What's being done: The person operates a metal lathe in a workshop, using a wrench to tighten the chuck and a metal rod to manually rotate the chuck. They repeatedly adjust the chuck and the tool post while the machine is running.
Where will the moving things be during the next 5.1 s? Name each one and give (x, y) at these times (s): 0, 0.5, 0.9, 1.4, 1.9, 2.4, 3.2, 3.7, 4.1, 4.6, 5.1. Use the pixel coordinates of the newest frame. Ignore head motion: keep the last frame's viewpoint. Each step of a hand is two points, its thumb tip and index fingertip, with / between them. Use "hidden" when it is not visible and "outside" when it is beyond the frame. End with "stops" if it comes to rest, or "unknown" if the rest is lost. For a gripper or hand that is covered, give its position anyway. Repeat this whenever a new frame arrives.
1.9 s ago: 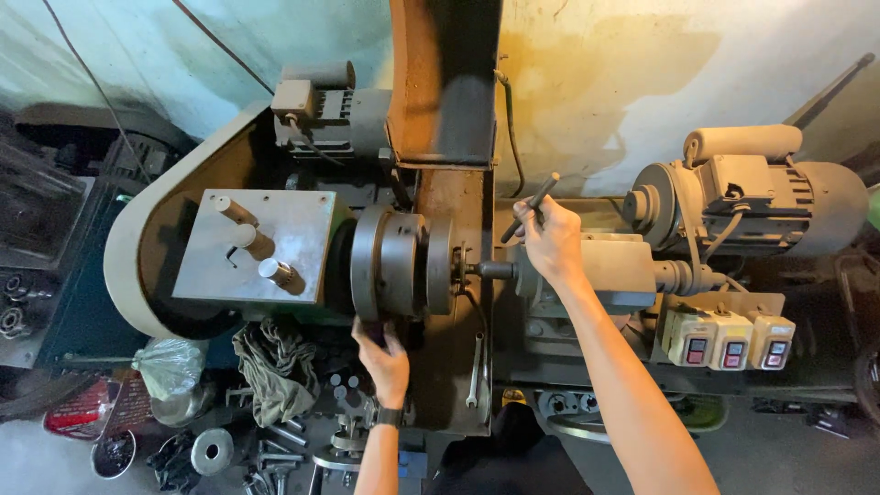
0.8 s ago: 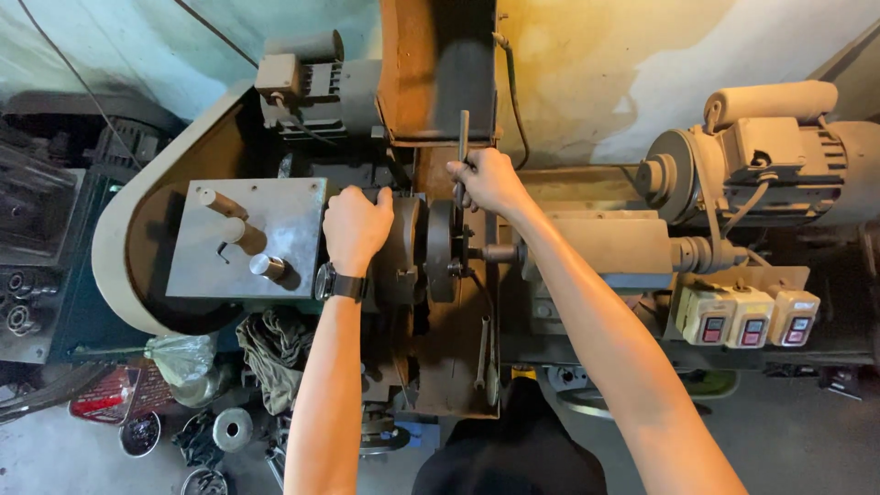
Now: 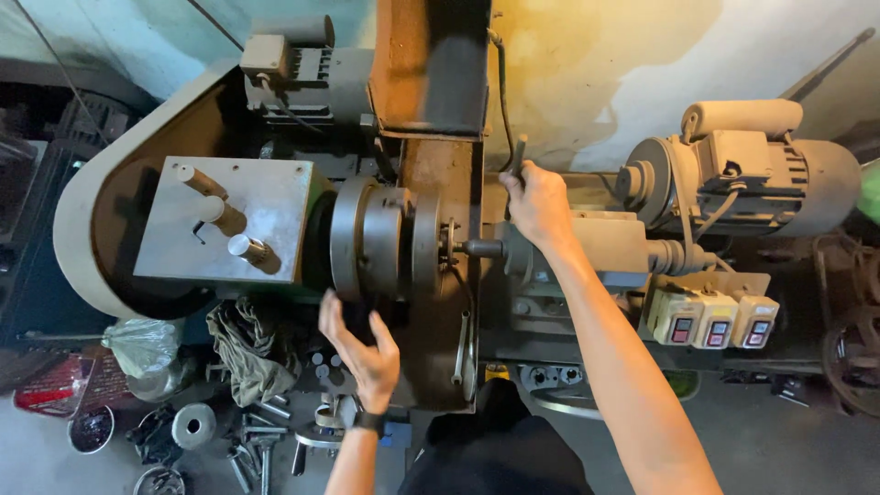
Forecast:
metal rod T-handle key: (516, 172) (516, 174) (519, 172) (474, 163) (450, 155) (535, 163) (531, 168) (531, 169) (538, 163) (527, 269) (399, 406)
metal feed handwheel: (322, 437) (322, 437) (322, 437) (322, 437) (322, 437) (322, 437) (322, 437) (322, 437) (322, 437) (301, 431) (309, 430)
left hand: (371, 313)/(333, 300) (355, 230)/(329, 209) (363, 314)/(332, 300) (371, 183)/(352, 194) (378, 179)/(353, 195) (367, 286)/(335, 267) (359, 253)/(325, 228) (372, 199)/(345, 177) (363, 232)/(331, 210) (300, 431)/(277, 446) (314, 413)/(285, 423)
right hand: (504, 173)/(511, 174) (505, 172)/(511, 174) (512, 171)/(511, 172) (469, 142)/(468, 153) (441, 157)/(448, 173) (532, 160)/(527, 162) (524, 167)/(521, 167) (528, 165)/(522, 165) (532, 161)/(528, 163) (557, 252)/(537, 260) (392, 415)/(387, 419)

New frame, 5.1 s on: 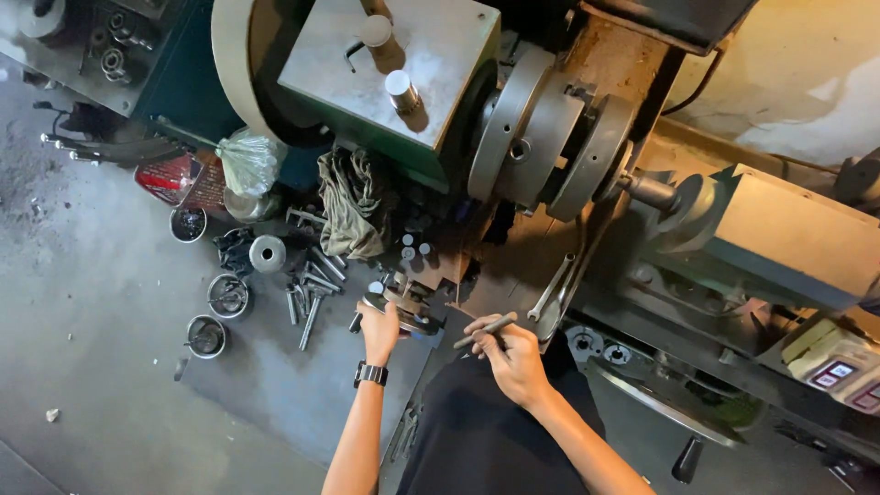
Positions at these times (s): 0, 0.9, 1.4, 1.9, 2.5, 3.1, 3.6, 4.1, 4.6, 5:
round steel lathe chuck: (545, 142) (545, 142) (542, 150) (538, 153) (553, 149) (569, 161) (552, 155) stops
metal rod T-handle key: (485, 330) (875, 266) (873, 160) (845, 165) (862, 172) (634, 312) (609, 294) stops
small steel wrench: (551, 287) (551, 287) (551, 287) (551, 287) (551, 287) (551, 287) (547, 294) (542, 302) (602, 235) (596, 247)
metal feed handwheel: (399, 316) (517, 342) stops
left hand: (390, 302)/(361, 299) (418, 279)/(390, 277) (563, 74)/(533, 79) (490, 233)/(470, 202) (543, 121)/(521, 87) (585, 100)/(571, 49) (570, 75)/(527, 85) (576, 79)/(528, 87) (571, 86)/(525, 92) (563, 86)/(527, 98)
right hand: (479, 336)/(472, 337) (735, 253)/(716, 237) (741, 156)/(743, 151) (722, 158)/(728, 163) (723, 163)/(727, 167) (546, 320)/(532, 303) (566, 283)/(563, 267) (537, 312)/(530, 299) (611, 225)/(611, 215) (611, 222)/(602, 222)

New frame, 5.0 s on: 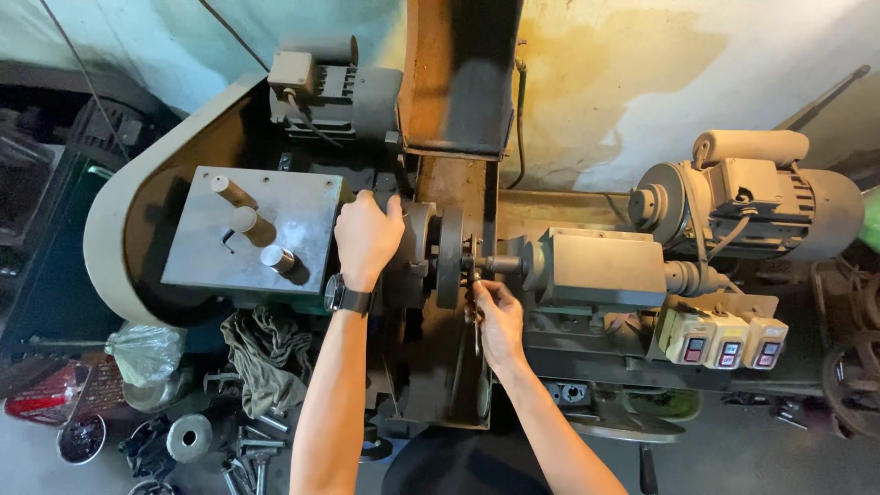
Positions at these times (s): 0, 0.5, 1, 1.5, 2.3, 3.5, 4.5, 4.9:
round steel lathe chuck: (411, 254) (410, 253) (412, 256) (414, 258) (411, 256) (403, 243) (421, 242) (424, 239)
metal rod T-handle key: (459, 360) (459, 360) (459, 360) (459, 360) (459, 360) (457, 375) (425, 410) (365, 428)
small steel wrench: (477, 309) (487, 304) (483, 300) (479, 296) (475, 287) (481, 339) stops
metal feed handwheel: (373, 448) (373, 448) (373, 448) (373, 448) (373, 448) (373, 448) (373, 448) (337, 439)
left hand: (398, 197)/(375, 211) (392, 209)/(370, 205) (392, 248)/(359, 218) (397, 219)/(370, 204) (400, 225)/(366, 198) (385, 265)/(354, 245) (388, 307)/(361, 287) (282, 425)/(263, 437)
right hand: (479, 285)/(474, 287) (490, 293)/(487, 294) (487, 288)/(481, 285) (482, 290)/(477, 293) (480, 286)/(475, 289) (454, 385)/(441, 379) (447, 392)/(443, 385) (411, 402)/(406, 400)

